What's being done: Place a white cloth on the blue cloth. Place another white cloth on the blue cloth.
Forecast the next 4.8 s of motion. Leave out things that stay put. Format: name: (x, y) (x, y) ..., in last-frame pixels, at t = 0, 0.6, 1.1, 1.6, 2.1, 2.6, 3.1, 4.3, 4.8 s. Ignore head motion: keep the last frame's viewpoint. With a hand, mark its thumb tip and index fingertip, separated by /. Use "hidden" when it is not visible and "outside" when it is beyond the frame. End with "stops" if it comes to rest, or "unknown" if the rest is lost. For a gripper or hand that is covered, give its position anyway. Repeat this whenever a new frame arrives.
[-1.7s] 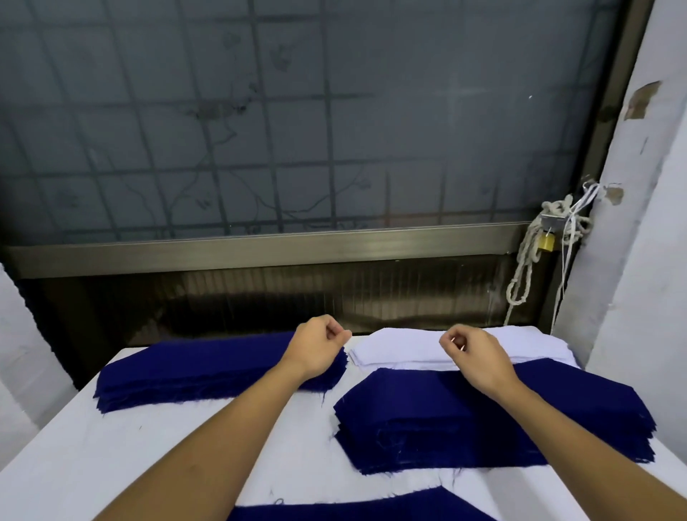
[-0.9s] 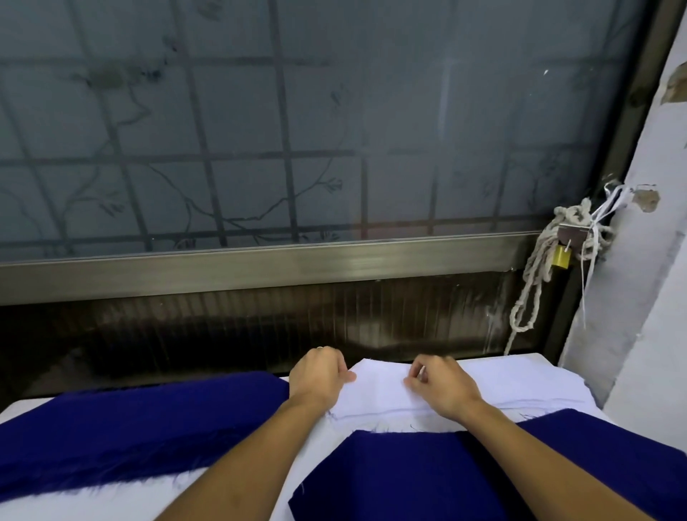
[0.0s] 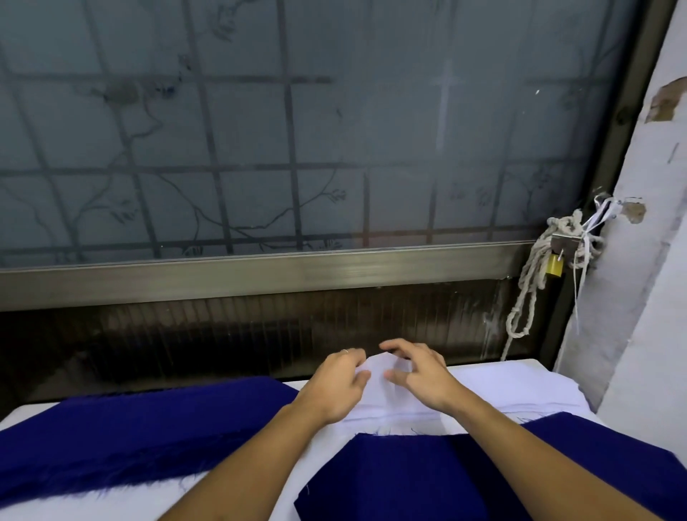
white cloth piece: (459, 387) (395, 389) (312, 403) outside outside outside outside stops
left hand: (367, 370)/(361, 378) (273, 341)/(258, 352) (123, 364)/(125, 385) (18, 518)/(17, 501) outside outside outside (354, 380)/(345, 383) (342, 359)/(346, 370)
right hand: (385, 367)/(381, 345) (402, 383)/(412, 390) (405, 399)/(413, 409) (413, 497)/outside outside outside outside (409, 383)/(409, 387) (408, 368)/(410, 354)

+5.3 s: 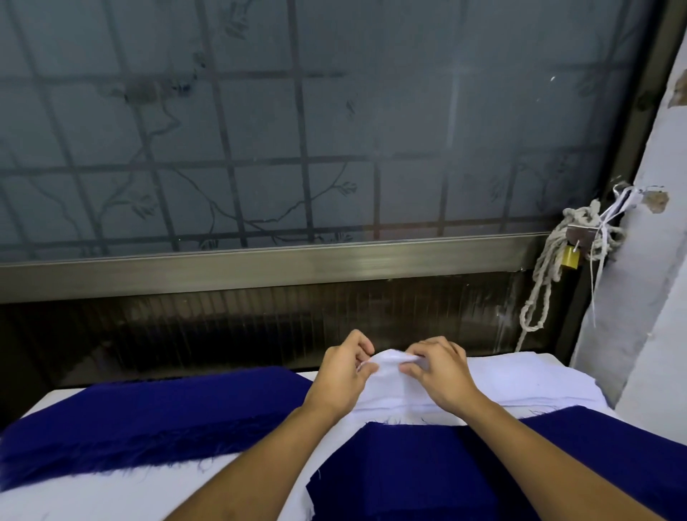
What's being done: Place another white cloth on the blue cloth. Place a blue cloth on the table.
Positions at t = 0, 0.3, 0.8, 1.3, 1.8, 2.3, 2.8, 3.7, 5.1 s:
white cloth piece: (467, 378) (456, 374) (348, 351) (280, 427) outside outside outside hidden hidden
left hand: (377, 364)/(376, 354) (359, 341)/(361, 353) (230, 328)/(235, 343) (117, 395)/(116, 436) outside outside outside (113, 401)/(116, 393) (86, 406)/(79, 407)
right hand: (401, 359)/(402, 353) (412, 356)/(417, 348) (436, 348)/(441, 368) (409, 394)/(412, 417) outside outside outside (283, 388)/(281, 391) (269, 362)/(270, 366)

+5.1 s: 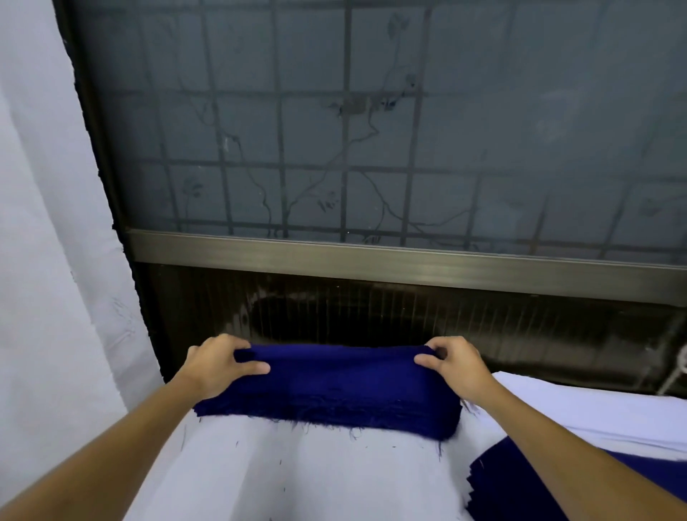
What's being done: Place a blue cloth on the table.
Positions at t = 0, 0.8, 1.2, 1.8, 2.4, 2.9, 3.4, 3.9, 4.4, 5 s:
blue cloth piece: (333, 373) (439, 452) outside outside outside outside outside outside outside outside
left hand: (266, 362)/(257, 362) (274, 385)/(275, 393) (276, 514)/outside outside outside outside outside/(345, 513) (492, 422)/(512, 425) (486, 466)/(498, 450) (491, 467)/(496, 446)
right hand: (416, 354)/(415, 358) (574, 415)/(568, 428) outside outside outside outside outside outside outside outside

